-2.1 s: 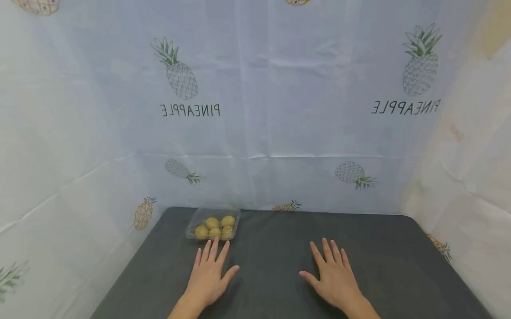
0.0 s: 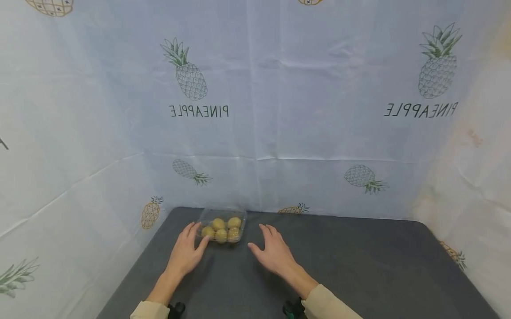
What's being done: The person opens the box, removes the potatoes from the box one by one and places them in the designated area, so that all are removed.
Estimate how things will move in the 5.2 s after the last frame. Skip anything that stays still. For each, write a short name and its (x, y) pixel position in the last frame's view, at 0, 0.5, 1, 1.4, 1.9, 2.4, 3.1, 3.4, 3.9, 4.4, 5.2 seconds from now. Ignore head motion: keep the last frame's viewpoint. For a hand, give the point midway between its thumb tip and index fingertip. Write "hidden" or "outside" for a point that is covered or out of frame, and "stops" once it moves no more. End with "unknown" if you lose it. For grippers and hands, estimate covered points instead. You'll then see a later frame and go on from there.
clear plastic clamshell box: (220, 227) (220, 226) (222, 225) (222, 225) (226, 226) (234, 228) (250, 228) (257, 228) (269, 229) (281, 231) (292, 237)
small yellow potato: (218, 224) (218, 224) (219, 223) (218, 224) (221, 225) (230, 227) (244, 226) (252, 226) (263, 227) (275, 229) (285, 235)
small yellow potato: (208, 233) (208, 233) (209, 234) (208, 233) (210, 233) (220, 235) (235, 235) (242, 236) (253, 237) (266, 239) (277, 246)
small round yellow potato: (221, 236) (221, 236) (221, 235) (221, 236) (225, 237) (234, 237) (250, 237) (257, 238) (268, 239) (281, 242) (293, 249)
left hand: (202, 232) (201, 226) (201, 224) (203, 226) (206, 228) (215, 228) (231, 228) (238, 228) (250, 230) (262, 233) (273, 237)
right hand: (254, 237) (244, 230) (238, 230) (236, 229) (239, 231) (249, 231) (265, 231) (274, 232) (287, 234) (301, 237) (312, 243)

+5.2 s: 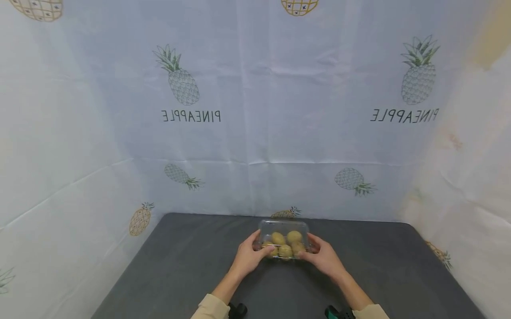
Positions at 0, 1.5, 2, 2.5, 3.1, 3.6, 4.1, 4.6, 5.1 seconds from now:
right hand: (304, 246) (296, 246) (297, 244) (297, 240) (299, 232) (304, 221) (310, 212) stops

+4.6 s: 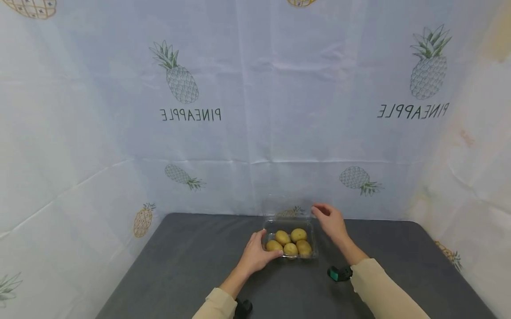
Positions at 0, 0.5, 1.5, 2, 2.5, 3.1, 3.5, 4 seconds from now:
right hand: (315, 208) (313, 209) (314, 218) (303, 218) (286, 228) (277, 233) stops

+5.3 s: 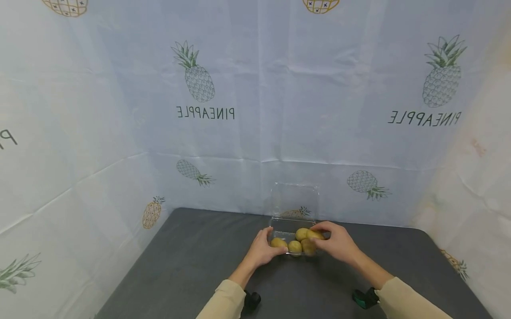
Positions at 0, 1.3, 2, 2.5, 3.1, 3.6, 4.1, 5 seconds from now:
small yellow potato: (315, 236) (333, 233) stops
right hand: (312, 237) (331, 236) (332, 237) (329, 230) (315, 232) (299, 234) (286, 236) (278, 245)

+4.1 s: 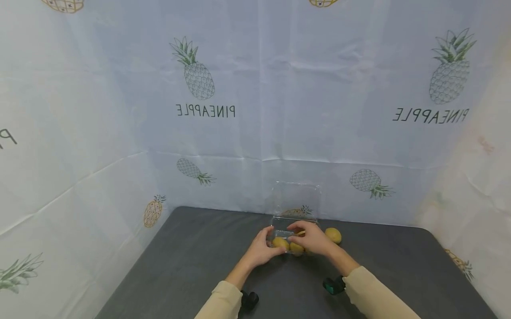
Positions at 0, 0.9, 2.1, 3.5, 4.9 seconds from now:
small yellow potato: (280, 244) (279, 241) (293, 231) (338, 232) (351, 237)
right hand: (288, 236) (279, 244) (293, 232) (339, 232) (354, 237)

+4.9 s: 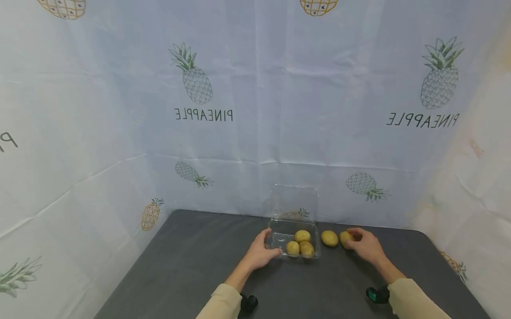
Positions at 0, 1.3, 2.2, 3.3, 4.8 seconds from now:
right hand: (350, 239) (336, 234) (312, 236) (295, 245) (296, 241)

